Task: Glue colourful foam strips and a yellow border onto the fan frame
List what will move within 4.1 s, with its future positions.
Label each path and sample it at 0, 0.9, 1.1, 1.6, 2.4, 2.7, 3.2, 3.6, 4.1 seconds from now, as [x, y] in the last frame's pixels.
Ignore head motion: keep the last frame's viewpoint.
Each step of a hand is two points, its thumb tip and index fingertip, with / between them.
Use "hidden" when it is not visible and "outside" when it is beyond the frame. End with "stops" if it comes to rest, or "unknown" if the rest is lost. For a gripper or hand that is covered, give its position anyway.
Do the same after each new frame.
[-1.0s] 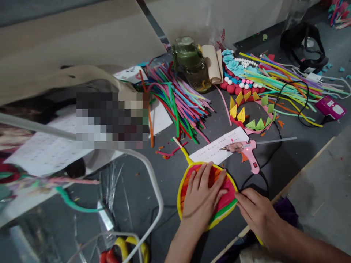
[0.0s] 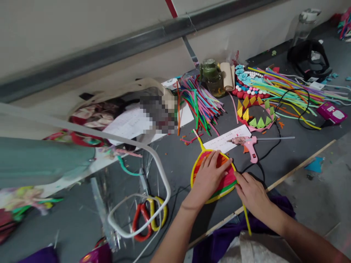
long yellow pipe cleaner: [245, 210] [252, 208] [253, 206] [250, 200] [250, 200] [249, 200] [251, 206] [252, 211] [262, 221]
left hand: [223, 170]/[231, 160] [225, 170]/[229, 159] [224, 171]/[229, 161] [225, 171]/[230, 162] [223, 171]/[229, 161] [222, 170]/[231, 159] [222, 170]/[230, 159] [223, 170]/[230, 160] [231, 173]/[231, 160]
right hand: [238, 185]/[233, 175] [238, 181]/[234, 170] [239, 179]/[234, 169] [238, 178]/[233, 170] [238, 178]/[233, 170] [238, 179]/[233, 170] [238, 180]/[232, 171] [238, 184]/[233, 175] [241, 184]/[236, 179]

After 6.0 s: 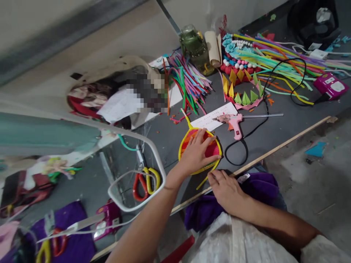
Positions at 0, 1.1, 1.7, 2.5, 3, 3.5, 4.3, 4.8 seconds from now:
colourful striped fan with yellow border: [200, 150] [197, 151] [198, 152] [196, 154] [197, 155] [199, 155] [195, 151] [193, 151]
long yellow pipe cleaner: [207, 177] [224, 143] [220, 144] [214, 145] [221, 152] [221, 152] [221, 152] [204, 135]
left hand: [220, 156]/[215, 138] [221, 156]/[215, 136] [219, 148]/[213, 134] [215, 149]/[212, 137] [215, 149]/[212, 137] [215, 149]/[212, 137] [214, 150]/[214, 136] [211, 150]/[211, 135]
right hand: [216, 184]/[208, 174] [238, 133]/[239, 132] [229, 147]/[231, 140] [220, 140]/[222, 142] [209, 115]/[211, 117] unknown

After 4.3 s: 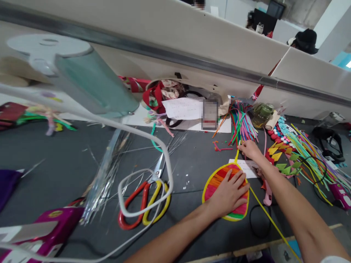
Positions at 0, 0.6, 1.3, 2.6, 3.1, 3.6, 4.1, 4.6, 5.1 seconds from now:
colourful striped fan with yellow border: [226, 191] [223, 193] [218, 196] [230, 193] [221, 188] [214, 187] [205, 180] [197, 175] [200, 175]
long yellow pipe cleaner: [270, 218] [253, 184] [263, 214] [258, 220] [248, 212] stops
left hand: [249, 202]/[250, 186] [245, 200]/[249, 184] [240, 196]/[248, 182] [223, 173]/[225, 168] [207, 170]/[209, 168] [195, 194]/[202, 186] [187, 186]/[191, 187] [180, 183]/[185, 183] [184, 183]/[188, 185]
right hand: [240, 146]/[242, 152] [257, 191]/[253, 194] [250, 202]/[244, 197] [252, 198]/[249, 189] [238, 201]/[238, 194] [240, 188]/[238, 187] [236, 197]/[236, 191] [234, 199]/[234, 193] [234, 199]/[234, 193]

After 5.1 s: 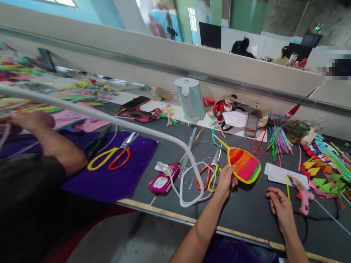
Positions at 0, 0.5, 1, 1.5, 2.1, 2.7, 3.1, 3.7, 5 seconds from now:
colourful striped fan with yellow border: [244, 165] [250, 165] [217, 136] [128, 156] [128, 156] [128, 156] [128, 156] hidden hidden
scissors with red and yellow handles: [211, 170] [211, 170] [211, 170] [211, 170] [211, 170] [211, 170] [211, 170] [211, 170] [230, 173]
green pipe cleaner: hidden hidden hidden hidden hidden [272, 139] [272, 138] [269, 160] [271, 149]
left hand: [238, 165]/[237, 169] [242, 166]/[241, 170] [226, 153]/[219, 147] [237, 158]/[232, 152] [265, 167]/[265, 158] [270, 146]/[267, 143] [267, 145]/[264, 142] [253, 167]/[254, 166] [209, 159]/[208, 154]
right hand: [270, 191]/[268, 190] [271, 191]/[269, 190] [270, 192]/[268, 190] [270, 192]/[268, 190] [305, 186]/[301, 190] [290, 185]/[291, 192] [284, 197]/[284, 199] [265, 168]/[265, 171] [236, 174]/[233, 173]

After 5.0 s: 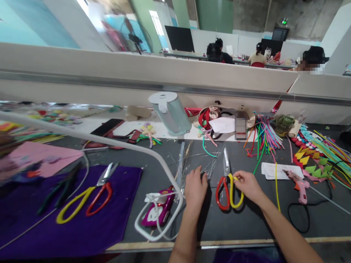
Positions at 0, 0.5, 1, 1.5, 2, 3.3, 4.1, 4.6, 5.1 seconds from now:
scissors with red and yellow handles: [229, 181] [239, 168] [233, 163] stops
bunch of thin clear strips: [212, 167] [212, 167] [213, 161] [217, 159] [215, 157] [220, 165] [212, 167] [195, 169] [181, 174]
left hand: [204, 173]/[202, 167] [204, 157]/[201, 153] [208, 159]/[204, 161] [216, 165]/[209, 164] [213, 167]/[209, 163] [216, 171]/[212, 168] [215, 186]/[216, 178] [187, 191]/[182, 177] [187, 193]/[184, 177]
right hand: [235, 181]/[231, 180] [240, 166]/[241, 166] [235, 159]/[235, 157] [238, 160]/[238, 157] [234, 185]/[232, 183] [220, 173]/[220, 175] [211, 164]/[211, 171] [204, 146]/[204, 146] unknown

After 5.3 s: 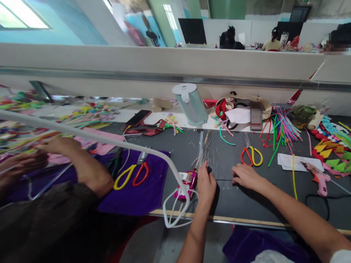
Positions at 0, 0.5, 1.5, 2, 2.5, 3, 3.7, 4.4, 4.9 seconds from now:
thin dark wire: [227, 180] [251, 189] [255, 196] [236, 178] [232, 172] [234, 175] stops
left hand: [210, 173]/[209, 161] [216, 154]/[204, 150] [211, 150]/[205, 148] [208, 151]/[203, 150] [208, 159]/[208, 159] [212, 144]/[208, 141] [198, 140]/[199, 141] [199, 137]/[198, 135] [227, 155]/[211, 150]
right hand: [232, 180]/[232, 177] [262, 188]/[261, 191] [242, 176]/[242, 172] [230, 162]/[230, 159] [230, 165]/[227, 161] [241, 170]/[237, 166] [238, 170]/[235, 168] [213, 139]/[215, 143] [252, 149]/[250, 152]

